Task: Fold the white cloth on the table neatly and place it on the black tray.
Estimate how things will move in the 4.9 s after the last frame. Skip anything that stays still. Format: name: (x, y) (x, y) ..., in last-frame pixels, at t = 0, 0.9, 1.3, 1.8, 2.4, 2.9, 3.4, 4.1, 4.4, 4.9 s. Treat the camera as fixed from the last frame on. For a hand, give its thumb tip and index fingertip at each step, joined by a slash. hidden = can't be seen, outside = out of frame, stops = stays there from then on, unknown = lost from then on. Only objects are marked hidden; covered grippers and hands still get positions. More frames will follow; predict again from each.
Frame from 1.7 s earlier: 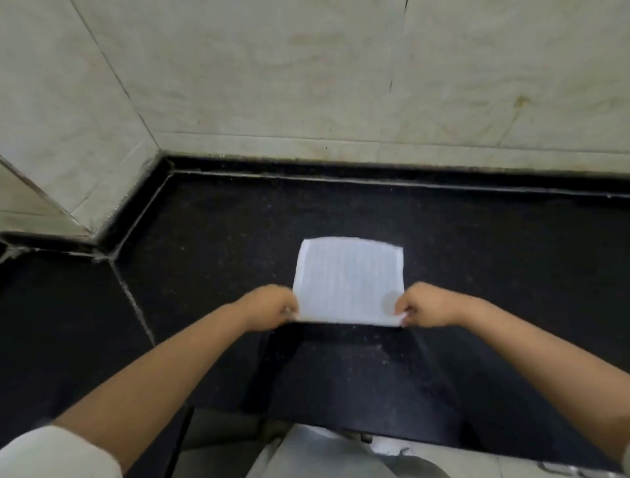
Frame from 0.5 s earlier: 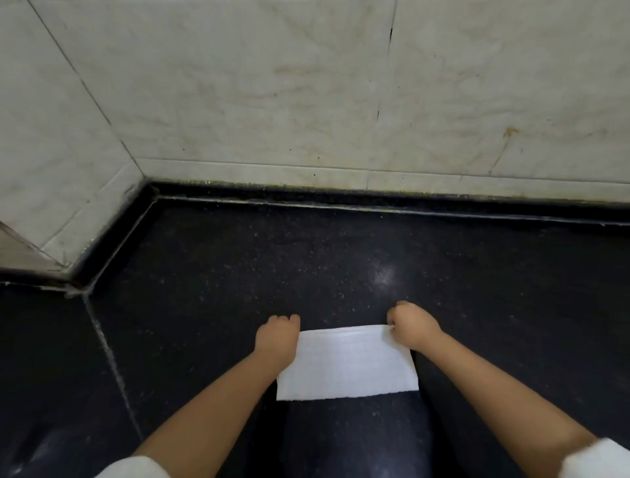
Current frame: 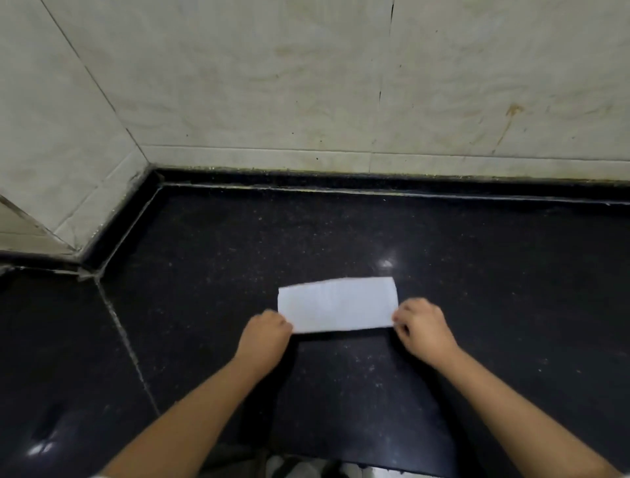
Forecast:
white cloth: (338, 305) (338, 312) (303, 308) (303, 312) (321, 315) outside hidden hidden outside outside
left hand: (280, 351)/(278, 352) (326, 313)/(311, 286) (269, 305)/(259, 280) (251, 335)/(250, 313) (306, 364)/(307, 349) outside unknown
right hand: (401, 332)/(398, 324) (398, 327)/(402, 327) (321, 301)/(322, 307) (306, 354)/(297, 337) (351, 331)/(346, 327) outside unknown

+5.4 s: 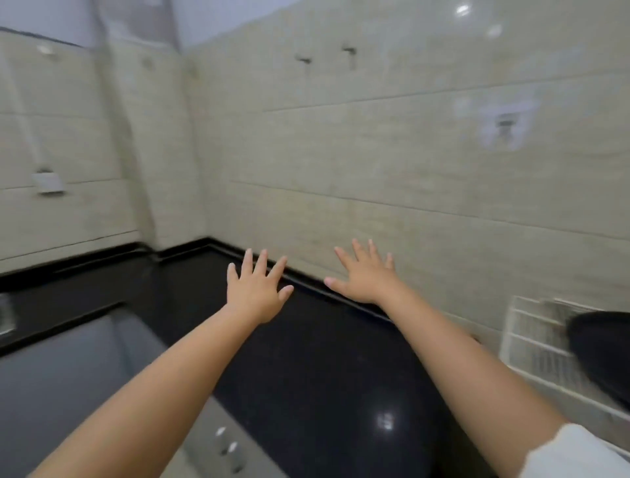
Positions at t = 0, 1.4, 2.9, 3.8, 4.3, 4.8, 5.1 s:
white cloth: hidden outside outside (126, 245) (189, 281) (191, 305) (196, 311)
left hand: (292, 280)/(285, 251) outside outside (114, 232)/(118, 235) (168, 278)/(167, 282) (186, 285)/(187, 288) (195, 288)/(199, 290)
right hand: (324, 278)/(336, 246) outside outside (151, 226)/(152, 229) (195, 294)/(195, 298) (211, 303)/(211, 306) (219, 306)/(224, 308)

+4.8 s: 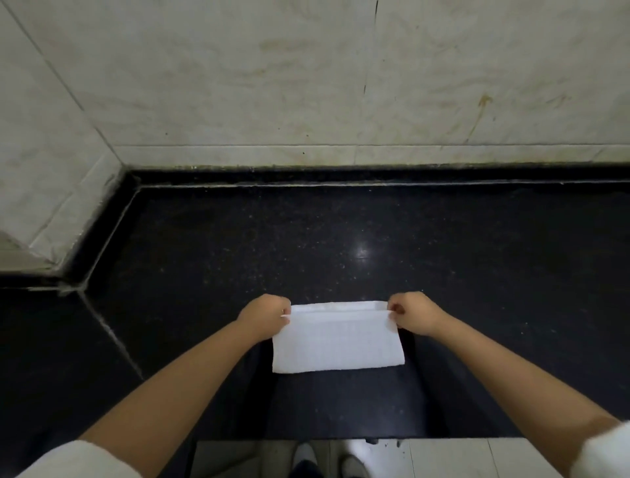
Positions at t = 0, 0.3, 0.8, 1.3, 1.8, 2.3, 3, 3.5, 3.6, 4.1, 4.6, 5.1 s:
white cloth: (338, 338) (339, 336) (342, 305) (344, 320) (346, 320) (336, 316) (315, 318) (317, 320) (320, 322) (616, 415) outside outside
left hand: (285, 313)/(284, 315) (289, 301)/(289, 298) (287, 280)/(287, 284) (267, 380)/(290, 359) (340, 314)/(328, 286) (320, 309)/(312, 284) (258, 353)/(261, 339) (309, 386)/(305, 362) (305, 367)/(307, 361) outside/(602, 394) outside outside
right hand: (395, 312)/(389, 315) (390, 303)/(384, 299) (400, 279)/(395, 278) (409, 359)/(401, 348) (408, 332)/(409, 337) (357, 300)/(363, 304) (322, 368)/(311, 351) (343, 342)/(338, 340) (348, 335)/(339, 332) outside outside outside

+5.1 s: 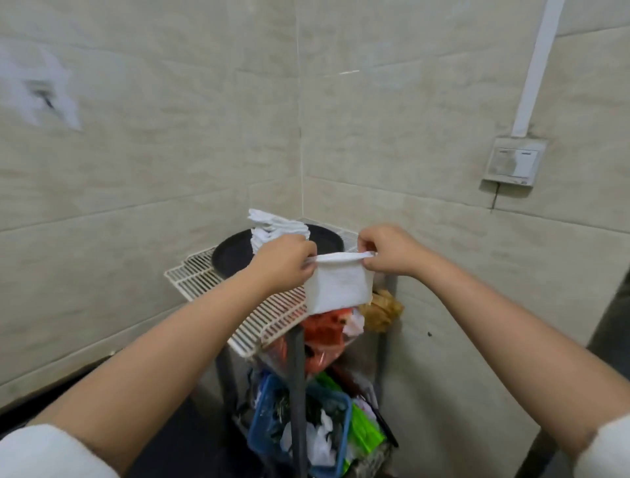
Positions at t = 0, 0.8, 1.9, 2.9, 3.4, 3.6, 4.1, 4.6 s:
white cloth: (340, 282) (284, 207) hidden hidden hidden hidden hidden hidden
left hand: (313, 257)/(309, 256) (266, 199)/(267, 197) unknown
right hand: (366, 259)/(365, 256) (301, 206)/(295, 206) outside unknown

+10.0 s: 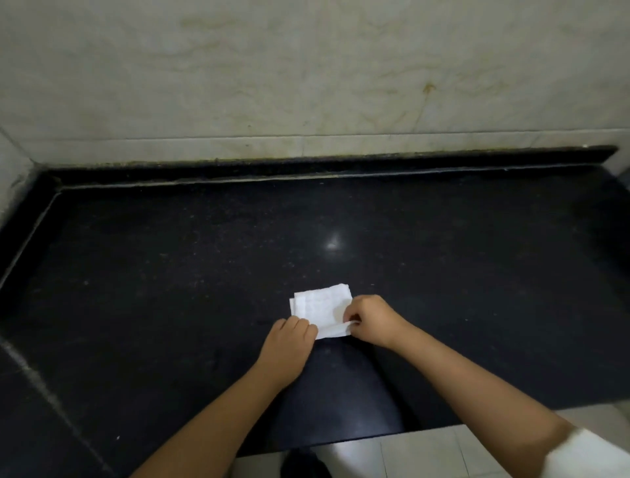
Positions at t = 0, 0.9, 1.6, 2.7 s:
white cloth: (322, 309) outside outside outside
left hand: (295, 362)/(305, 353) outside outside outside
right hand: (355, 318)/(347, 319) outside outside outside

